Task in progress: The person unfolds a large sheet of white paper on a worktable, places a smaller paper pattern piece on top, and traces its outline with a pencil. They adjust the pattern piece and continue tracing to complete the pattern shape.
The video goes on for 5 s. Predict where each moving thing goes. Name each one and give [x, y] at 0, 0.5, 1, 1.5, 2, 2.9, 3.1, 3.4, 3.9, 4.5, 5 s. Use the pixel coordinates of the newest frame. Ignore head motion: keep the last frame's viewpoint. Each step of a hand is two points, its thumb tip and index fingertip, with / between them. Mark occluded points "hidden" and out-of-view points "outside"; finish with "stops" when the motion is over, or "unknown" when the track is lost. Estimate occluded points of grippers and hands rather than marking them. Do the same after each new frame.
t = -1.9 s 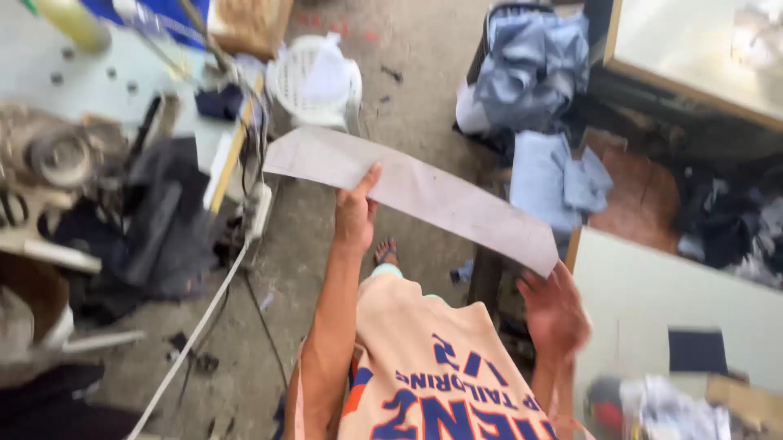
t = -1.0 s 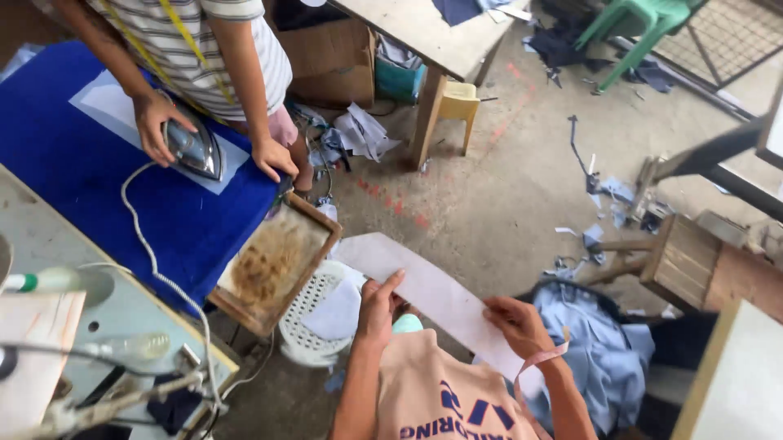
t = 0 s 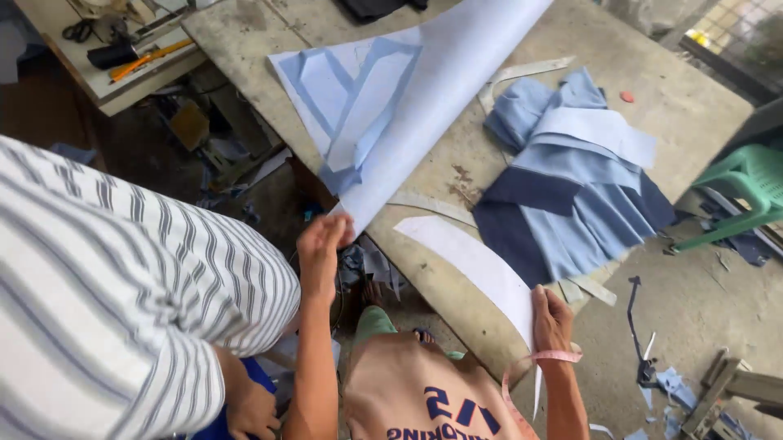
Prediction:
white curved paper collar pattern: [487, 271] [535, 185] [485, 98] [374, 89] [344, 65] [304, 71] [294, 54] [287, 49] [266, 34] outside [470, 109]
large white paper sheet: [416, 92] [414, 59] [414, 30] outside [397, 8] [412, 19] [412, 19] [412, 19] [412, 19] [412, 19] [366, 32]
light blue fabric pieces with white interfacing: [355, 108] [357, 88] [360, 60] [359, 54] [348, 26] [351, 43] [344, 29] [337, 10] [293, 15] outside outside
left hand: [340, 220]/[350, 221] [366, 121]/[345, 96] [373, 92]/[351, 70] [342, 41]/[327, 14] [331, 57]/[323, 27] [324, 57]/[320, 29] [323, 41]/[320, 18] [314, 15]/[313, 3] [298, 37]/[308, 28] outside [298, 25]/[304, 14]
right hand: [538, 288]/[545, 314] [465, 216]/[450, 205] [409, 176]/[413, 151] [372, 97]/[386, 100] [352, 53]/[377, 78] [320, 86]/[324, 94] [320, 64]/[321, 78] [318, 53]/[335, 69] [282, 50]/[289, 56] outside [398, 165]/[409, 162]

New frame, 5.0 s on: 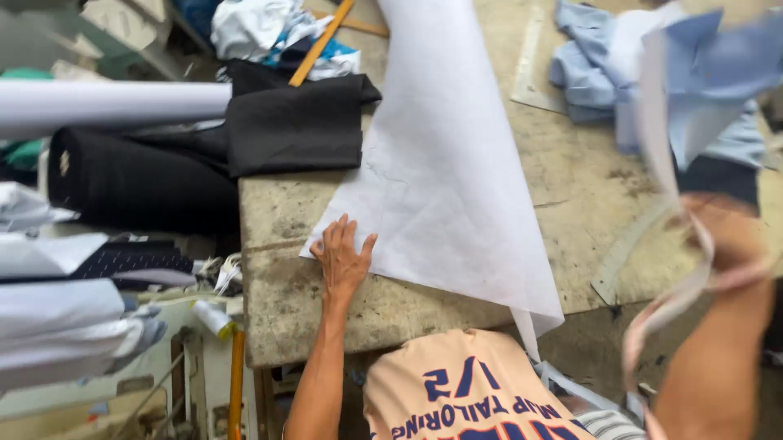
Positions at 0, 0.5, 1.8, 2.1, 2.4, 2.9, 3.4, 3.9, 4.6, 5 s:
white curved paper collar pattern: [657, 134] [540, 245] [601, 57] [571, 178] [547, 273] [469, 256] [459, 246] [355, 232] [391, 224] [639, 52]
large white paper sheet: [447, 171] [442, 145] [306, 72] [387, 115] [380, 145] [334, 160] [320, 168] [306, 81] [317, 130] [430, 83]
light blue fabric pieces with white interfacing: [722, 92] [664, 220] stops
left hand: [372, 236]/[350, 220] [389, 156]/[377, 146] [165, 102]/[129, 96] [177, 192]/[92, 189] [292, 283]/[247, 269] [275, 272]/[237, 240] [283, 308]/[249, 267] [317, 226]/[331, 165] [240, 321]/[211, 262] [286, 192]/[239, 161]
right hand: [662, 236]/[657, 223] [527, 298]/[535, 291] [632, 170]/[627, 150] unknown

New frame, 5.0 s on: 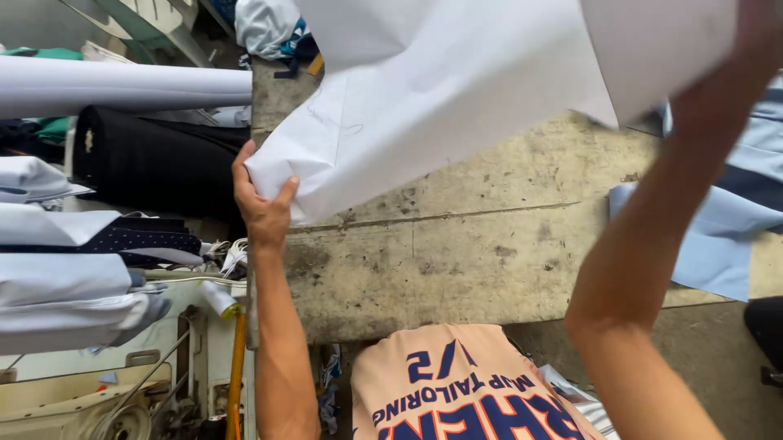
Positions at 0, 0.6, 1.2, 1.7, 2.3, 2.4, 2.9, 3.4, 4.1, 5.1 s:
white curved paper collar pattern: [661, 55] [502, 253] [607, 263] [410, 263] [413, 276] [414, 277] [401, 274] stops
large white paper sheet: [440, 79] [409, 171] [395, 204] [387, 199] stops
left hand: [292, 180]/[249, 147] [276, 269]/[235, 247] [401, 284]/[357, 252] [292, 307]/[302, 275] [336, 284]/[318, 278] [332, 284]/[315, 280] [312, 272]/[307, 272] [348, 278]/[319, 274] stops
right hand: [693, 54]/[704, 24] [564, 249]/[589, 253] [665, 256]/[653, 249] [432, 192]/[453, 205] [461, 266]/[470, 237] [465, 269]/[474, 241] [465, 268]/[478, 247] [466, 267]/[478, 247] [468, 268]/[477, 247] [466, 265]/[474, 252]

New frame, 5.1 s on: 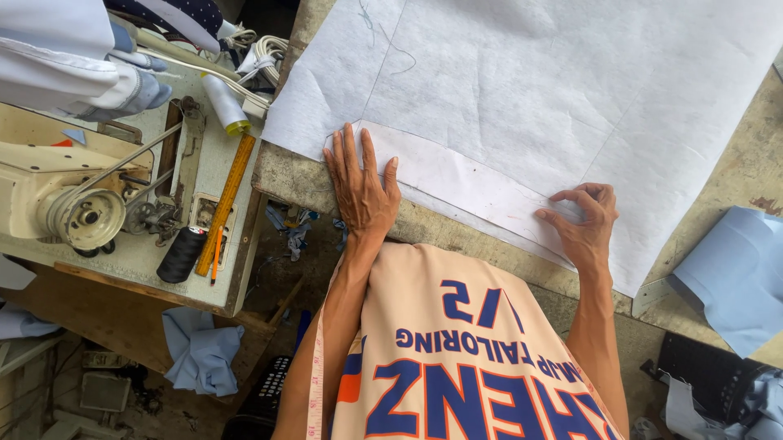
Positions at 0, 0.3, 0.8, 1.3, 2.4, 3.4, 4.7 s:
left hand: [396, 159]/[367, 131] [395, 158]/[367, 130] [395, 159]/[380, 130] [391, 159]/[378, 130] [424, 167]/[381, 128] [411, 169]/[374, 130] [375, 149]/[344, 117]
right hand: [535, 210]/[553, 200] [535, 209]/[553, 199] [533, 210]/[553, 200] [535, 209]/[553, 199] [567, 219]/[593, 206] [568, 222]/[588, 216] [572, 217]/[592, 215]

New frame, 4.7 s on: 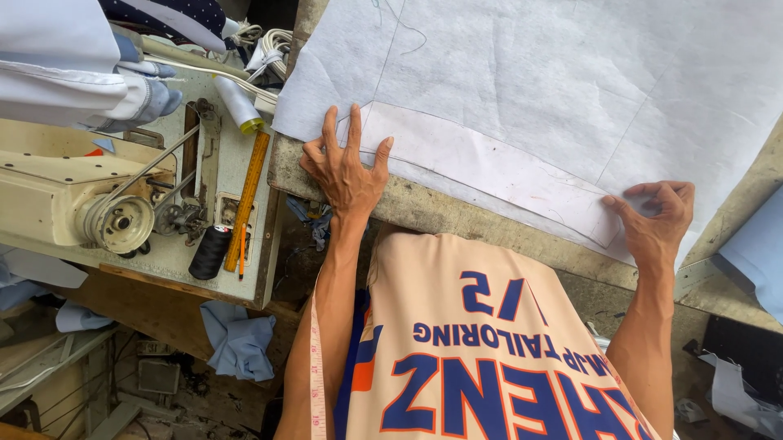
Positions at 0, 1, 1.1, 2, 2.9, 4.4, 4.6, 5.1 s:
white curved paper collar pattern: [477, 161] [490, 165] [489, 168] [482, 169] [480, 166] [480, 166] [475, 168] [457, 167]
left hand: [390, 138]/[356, 108] [392, 142]/[373, 115] [394, 142]/[377, 115] [445, 160]/[413, 127] [444, 161]/[414, 123] [443, 160]/[410, 126] [440, 160]/[405, 126] [443, 161]/[410, 121]
right hand: [604, 196]/[627, 193] [618, 197]/[635, 196] [620, 199]/[634, 195] [614, 201]/[627, 201] [613, 215]/[631, 220] [612, 216]/[632, 219] [619, 218]/[635, 218] [414, 109]/[411, 113]

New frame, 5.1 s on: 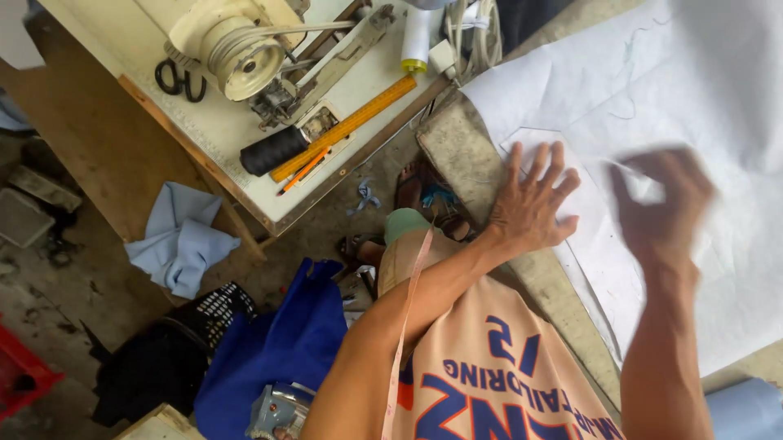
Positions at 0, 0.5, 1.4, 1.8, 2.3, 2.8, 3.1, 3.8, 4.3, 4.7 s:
orange pencil: [305, 170] [301, 181] [585, 127] [583, 118] [647, 105] [558, 102] [553, 106] [593, 83] [633, 138] [645, 183]
right hand: [615, 167]/[619, 171] [317, 187]/[307, 188] [561, 131]/[566, 120] [566, 126]/[561, 124] [618, 110]/[617, 107] [533, 105]/[537, 116] [530, 107]/[533, 122] [572, 80]/[574, 87] [614, 130]/[609, 127] [619, 183]/[620, 176]

